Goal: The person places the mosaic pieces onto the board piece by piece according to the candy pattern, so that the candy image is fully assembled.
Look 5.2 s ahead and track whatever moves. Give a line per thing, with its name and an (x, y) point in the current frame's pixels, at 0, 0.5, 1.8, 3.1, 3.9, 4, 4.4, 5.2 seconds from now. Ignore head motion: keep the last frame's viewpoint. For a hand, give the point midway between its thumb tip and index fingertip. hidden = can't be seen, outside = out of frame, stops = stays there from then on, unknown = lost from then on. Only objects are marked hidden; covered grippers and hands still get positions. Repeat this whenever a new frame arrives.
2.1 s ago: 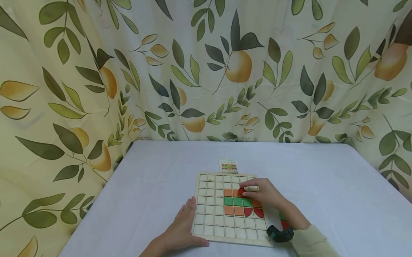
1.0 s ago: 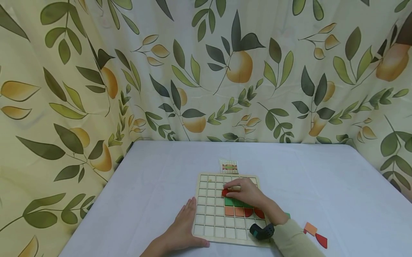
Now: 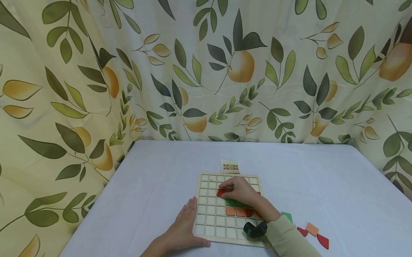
right hand: (226, 192) (227, 192) (239, 198) (274, 204) (288, 213) stops

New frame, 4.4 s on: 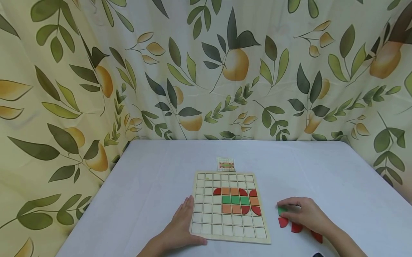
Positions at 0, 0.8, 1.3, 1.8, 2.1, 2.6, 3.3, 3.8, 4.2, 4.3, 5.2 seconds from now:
green square tile: (283, 211) (281, 209) (269, 206) (253, 202) (247, 202) (236, 201) (221, 200) (218, 198) stops
right hand: (284, 209) (284, 209) (274, 205) (259, 201) (253, 200) (241, 201) (227, 198) (223, 197) stops

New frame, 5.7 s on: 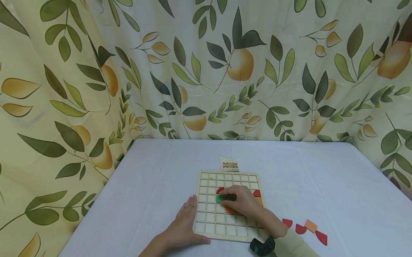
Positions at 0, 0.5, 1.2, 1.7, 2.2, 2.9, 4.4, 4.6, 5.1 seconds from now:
red quarter-circle tile: (288, 223) (288, 223) (288, 223) (288, 223) (288, 223) (287, 221) (278, 218) (274, 217) (264, 216)
right hand: (227, 199) (236, 202) (256, 205) (277, 210) (288, 218) (288, 221) (284, 218) (280, 216) (269, 215)

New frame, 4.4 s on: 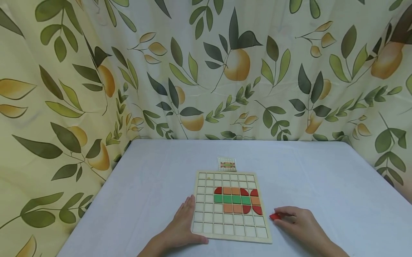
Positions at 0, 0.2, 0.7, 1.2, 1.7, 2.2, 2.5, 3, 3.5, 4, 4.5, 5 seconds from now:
red quarter-circle tile: (275, 216) (271, 215) (261, 215) (249, 213) (238, 212) (230, 211) (225, 210) (219, 207) stops
right hand: (281, 216) (277, 215) (266, 214) (253, 213) (241, 212) (234, 210) (230, 209) (225, 206) stops

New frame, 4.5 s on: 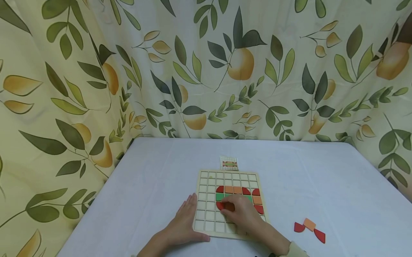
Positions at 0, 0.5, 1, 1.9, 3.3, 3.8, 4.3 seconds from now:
right hand: (227, 206) (228, 205) (228, 205) (227, 205) (258, 210) (282, 216) (300, 225)

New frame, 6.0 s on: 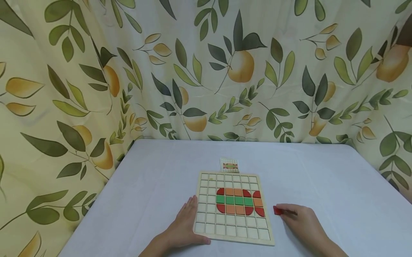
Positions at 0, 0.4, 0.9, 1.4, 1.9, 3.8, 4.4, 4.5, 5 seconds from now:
red quarter-circle tile: (278, 211) (276, 209) (275, 208) (262, 200) (242, 192) (216, 189) (215, 190) stops
right hand: (285, 211) (283, 210) (279, 207) (266, 199) (245, 193) (218, 190) stops

